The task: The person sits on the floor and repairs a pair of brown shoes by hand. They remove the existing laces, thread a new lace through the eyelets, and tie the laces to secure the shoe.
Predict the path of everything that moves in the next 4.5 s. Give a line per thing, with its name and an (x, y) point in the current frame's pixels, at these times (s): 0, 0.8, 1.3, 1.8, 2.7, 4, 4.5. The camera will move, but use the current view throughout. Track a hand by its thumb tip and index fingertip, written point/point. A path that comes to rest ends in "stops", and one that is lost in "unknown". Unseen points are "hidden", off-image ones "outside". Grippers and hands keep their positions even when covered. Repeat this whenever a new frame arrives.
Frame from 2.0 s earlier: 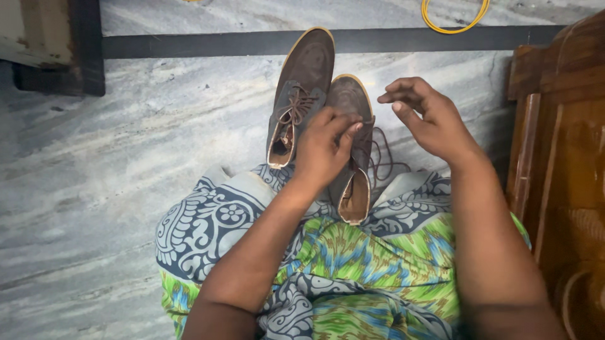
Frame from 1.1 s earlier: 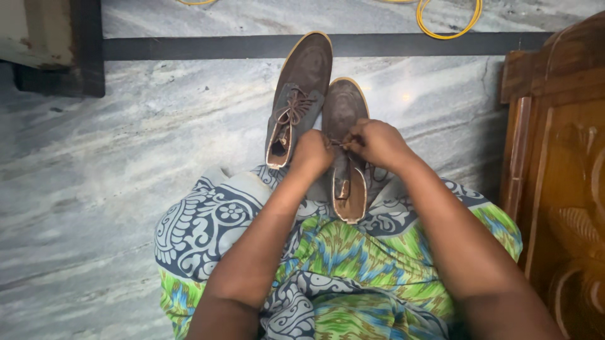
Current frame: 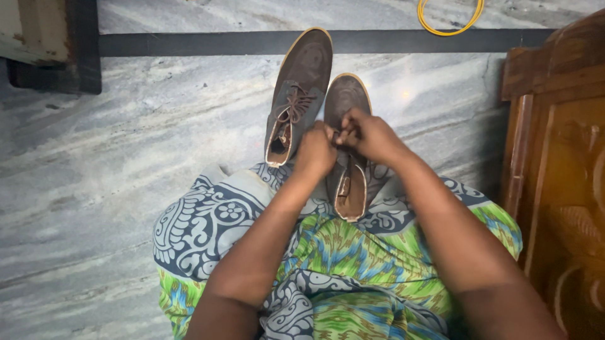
brown shoelace: (337, 138) (319, 144) (301, 150) (348, 139) (354, 140) (339, 176) (356, 195)
right hand: (344, 137)/(347, 127) (360, 135)/(368, 126) (358, 154)/(366, 157) (370, 152)/(367, 154) (367, 144)/(364, 152) outside/(581, 265) (382, 195)/(378, 191)

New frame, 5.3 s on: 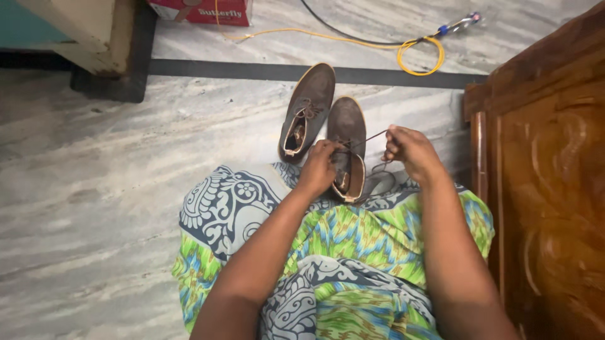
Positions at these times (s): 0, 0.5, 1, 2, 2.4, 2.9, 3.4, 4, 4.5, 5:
brown shoelace: (374, 138) (369, 157) (377, 158) (385, 160) (349, 166) (359, 148) (349, 139) (339, 145) (339, 146) (314, 114)
left hand: (328, 166)/(341, 148) (367, 171)/(371, 170) (356, 161)/(358, 170) (355, 168)/(357, 167) (346, 180)/(353, 168) (352, 160)/(334, 148) (351, 167)/(331, 150) (336, 156)/(335, 157) (334, 150)/(333, 152) (264, 100)/(268, 103)
right hand: (393, 130)/(391, 140) (394, 128)/(384, 130) (424, 136)/(412, 139) (416, 144)/(414, 138) (357, 173)/(362, 158) (360, 139)/(359, 139) (355, 148)/(354, 147) (344, 153)/(348, 151) (343, 154)/(345, 151) (360, 166)/(355, 147)

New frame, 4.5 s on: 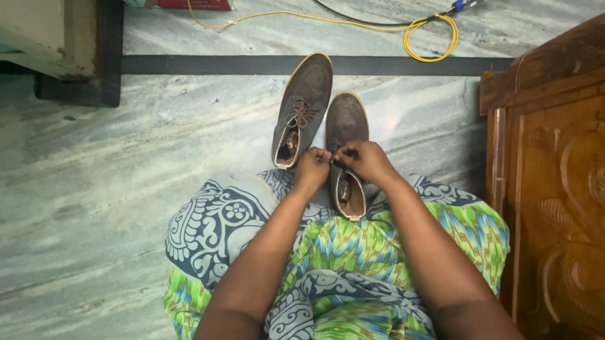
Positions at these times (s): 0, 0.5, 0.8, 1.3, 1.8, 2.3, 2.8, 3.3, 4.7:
brown shoelace: (333, 156) (301, 150) (245, 151) (306, 153) (344, 156) (344, 155) (344, 154) (345, 152) (411, 207)
left hand: (328, 152)/(327, 154) (242, 121)/(247, 121) (96, 121)/(96, 126) (339, 151)/(350, 140) (344, 167)/(348, 159) (346, 161)/(346, 160) (346, 161)/(342, 163) (346, 163)/(346, 162) (353, 189)/(345, 161)
right hand: (338, 159)/(340, 155) (357, 171)/(351, 151) (361, 168)/(362, 159) (362, 168)/(362, 162) (362, 171)/(360, 164) (362, 170)/(360, 164) (359, 170)/(358, 166) (357, 150)/(357, 166) (503, 223)/(484, 217)

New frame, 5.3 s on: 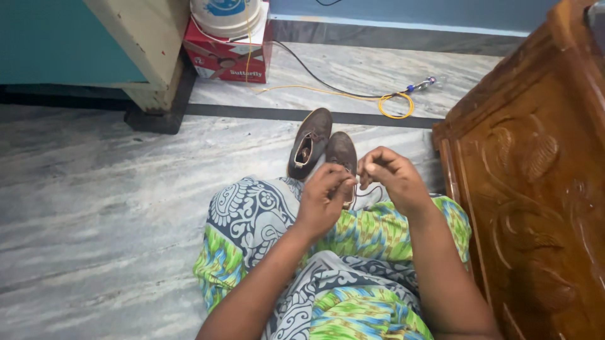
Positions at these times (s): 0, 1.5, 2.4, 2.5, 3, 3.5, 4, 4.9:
brown shoelace: (360, 184) (355, 173) (378, 153) (379, 144) (360, 136) (354, 134) (342, 153) (335, 166)
left hand: (351, 183)/(353, 179) (337, 198)/(334, 183) (337, 192)/(330, 180) (338, 188)/(332, 176) (353, 147)/(353, 153) (338, 143)/(337, 140) (343, 154)/(334, 148) (330, 170)/(331, 175)
right hand: (368, 168)/(365, 168) (350, 187)/(353, 180) (406, 144)/(400, 144) (409, 134)/(401, 132) (379, 105)/(373, 102) (369, 136)/(373, 125) (346, 154)/(346, 156) (337, 165)/(340, 163)

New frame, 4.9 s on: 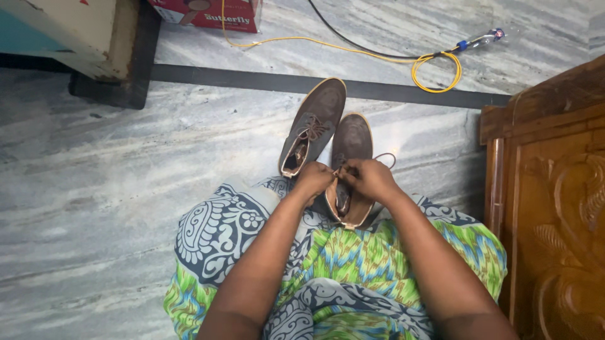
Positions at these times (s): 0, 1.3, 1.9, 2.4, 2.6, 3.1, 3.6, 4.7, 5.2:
brown ankle shoe: (352, 170) (344, 174) (341, 170) (343, 171) (342, 170) (341, 167) (341, 168) (343, 174) (346, 182)
brown shoelace: (340, 171) (249, 246) (257, 233) (349, 175) (341, 172) (343, 170) (344, 167) (418, 188) (443, 229)
left hand: (334, 175)/(334, 179) (99, 255)/(112, 247) (174, 217)/(173, 198) (351, 174)/(348, 170) (331, 176)/(332, 174) (340, 181)/(335, 179) (337, 179)/(337, 178) (323, 192)/(321, 173) (345, 221)/(327, 200)
right hand: (342, 175)/(346, 170) (356, 184)/(360, 167) (358, 185)/(359, 171) (358, 183)/(361, 172) (357, 183)/(357, 175) (355, 180)/(354, 172) (353, 169)/(346, 173) (537, 186)/(520, 192) outside/(590, 244)

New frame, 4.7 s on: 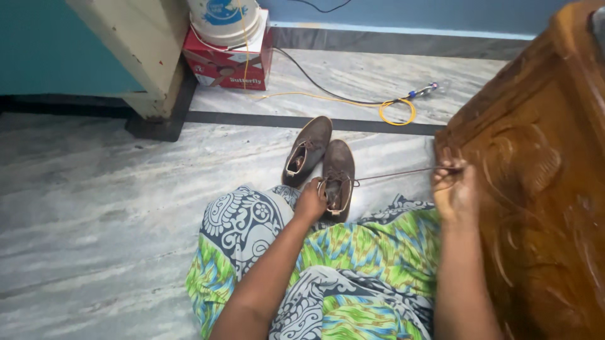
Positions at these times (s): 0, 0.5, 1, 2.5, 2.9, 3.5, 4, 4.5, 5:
brown shoelace: (392, 175) (403, 178) (405, 176) (376, 186) (369, 180) (334, 172) (331, 177) (330, 175) (324, 176)
left hand: (323, 194)/(321, 179) (341, 210)/(326, 197) (336, 181)/(336, 183) (379, 174)/(378, 169) (342, 191)/(335, 172) (325, 185)/(326, 180) (324, 185)/(327, 186) (324, 176)/(329, 182) (301, 162)/(306, 168)
right hand: (469, 161)/(458, 165) (495, 160)/(486, 167) (494, 158)/(486, 163) (381, 171)/(375, 169) (399, 148)/(387, 153) (340, 172)/(342, 168) (333, 176)/(335, 174) (333, 180)/(334, 176) (343, 187)/(346, 168)

